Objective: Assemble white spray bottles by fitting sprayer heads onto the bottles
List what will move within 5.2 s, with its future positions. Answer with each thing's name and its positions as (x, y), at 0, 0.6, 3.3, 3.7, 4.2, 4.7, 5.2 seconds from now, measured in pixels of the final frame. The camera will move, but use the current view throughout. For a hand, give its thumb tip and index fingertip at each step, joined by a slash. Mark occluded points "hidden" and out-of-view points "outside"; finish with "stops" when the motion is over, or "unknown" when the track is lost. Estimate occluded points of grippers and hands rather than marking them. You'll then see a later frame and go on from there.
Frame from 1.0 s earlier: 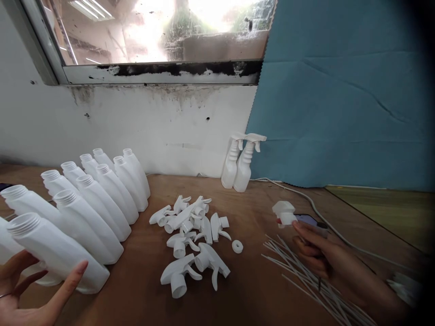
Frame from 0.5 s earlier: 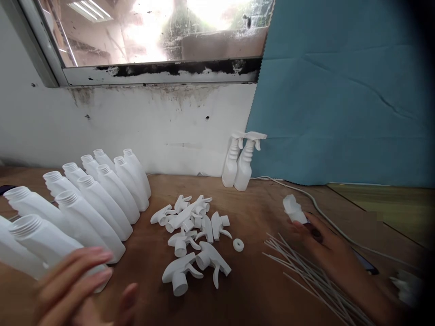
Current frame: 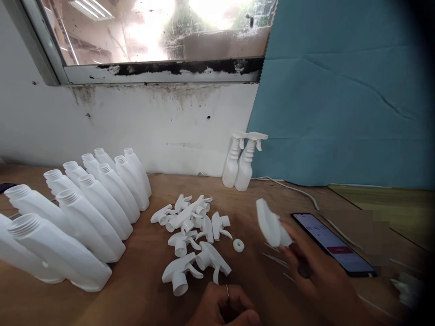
white trigger sprayer head: (271, 225) (226, 280) (217, 287) (218, 290) (218, 290) (222, 298) (193, 231)
metal tweezers: (302, 263) hidden (282, 278) (270, 275) (270, 275) (282, 281) (284, 266)
left hand: (254, 316)/(248, 323) (232, 282)/(232, 274) (220, 266)/(221, 287) (222, 269)/(224, 285) (222, 270)/(223, 286) (229, 284)/(228, 283) (197, 239)/(192, 234)
right hand: (283, 247)/(275, 222) (260, 297)/(242, 269) (274, 271)/(261, 268) (258, 262)/(248, 259) (256, 264)/(246, 259) (265, 259)/(255, 270) (270, 247)/(263, 255)

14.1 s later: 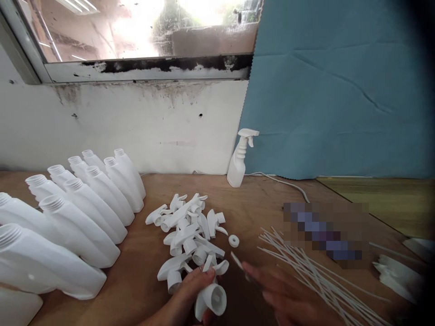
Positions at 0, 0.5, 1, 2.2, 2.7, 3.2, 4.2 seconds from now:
metal tweezers: (255, 281) (263, 269) (268, 279) (278, 289) (288, 200) (253, 138) hidden
white trigger sprayer head: (211, 291) (213, 296) (213, 298) (186, 214) stops
white plastic bottle: (237, 167) (237, 167) (237, 167) (237, 167) (237, 167) (236, 167) (265, 291)
white trigger sprayer head: (247, 135) (247, 135) (247, 135) (247, 135) (247, 135) (245, 134) (337, 236)
small white ring gasket: (236, 259) (233, 238) stops
left hand: (212, 265)/(220, 284) (219, 276)/(222, 284) (220, 281)/(224, 283) (183, 221)/(181, 212) (229, 304)/(235, 296) outside/(243, 325) outside/(234, 284)
right hand: (268, 297)/(256, 291) (252, 259)/(243, 255) (255, 270)/(243, 265) (258, 266)/(254, 285) (268, 187)/(260, 198) (242, 135)/(244, 134) (313, 236)/(291, 226)

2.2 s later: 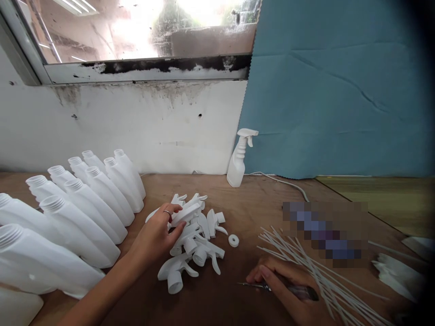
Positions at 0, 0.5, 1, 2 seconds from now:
metal tweezers: (279, 289) (288, 199) (253, 138) hidden
white plastic bottle: (237, 167) (237, 167) (236, 166) (265, 290)
white trigger sprayer head: (247, 135) (247, 135) (245, 134) (336, 234)
left hand: (183, 221)/(182, 212) (229, 304)/(235, 295) outside/(244, 325) outside/(234, 283)
right hand: (259, 265)/(254, 285) (268, 186)/(260, 198) (242, 135)/(244, 134) (313, 235)/(291, 225)

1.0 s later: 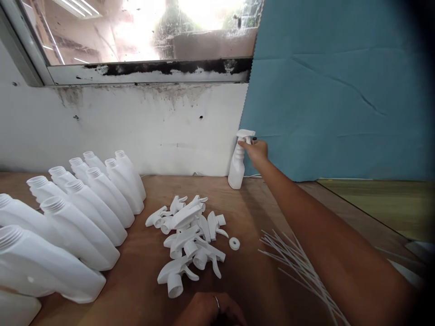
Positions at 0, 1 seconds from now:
white plastic bottle: (237, 168) (267, 295)
white trigger sprayer head: (245, 136) (339, 239)
left hand: outside outside/(235, 287)
right hand: (242, 137)/(245, 137) (315, 239)/(292, 229)

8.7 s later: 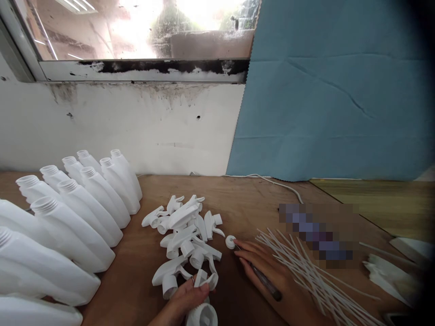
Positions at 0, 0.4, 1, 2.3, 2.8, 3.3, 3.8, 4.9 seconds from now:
metal tweezers: (259, 273) (260, 274) (272, 267) (265, 259) (257, 255) (266, 264) (272, 285) (248, 223)
white trigger sprayer head: (201, 307) (202, 308) (182, 266) (230, 259) stops
right hand: (246, 262)/(233, 253) (247, 262)/(234, 253) (259, 257)/(249, 247) (255, 253)/(248, 245) (252, 254)/(243, 245) (255, 255)/(249, 255) (255, 268)/(247, 270) (237, 220)/(234, 224)

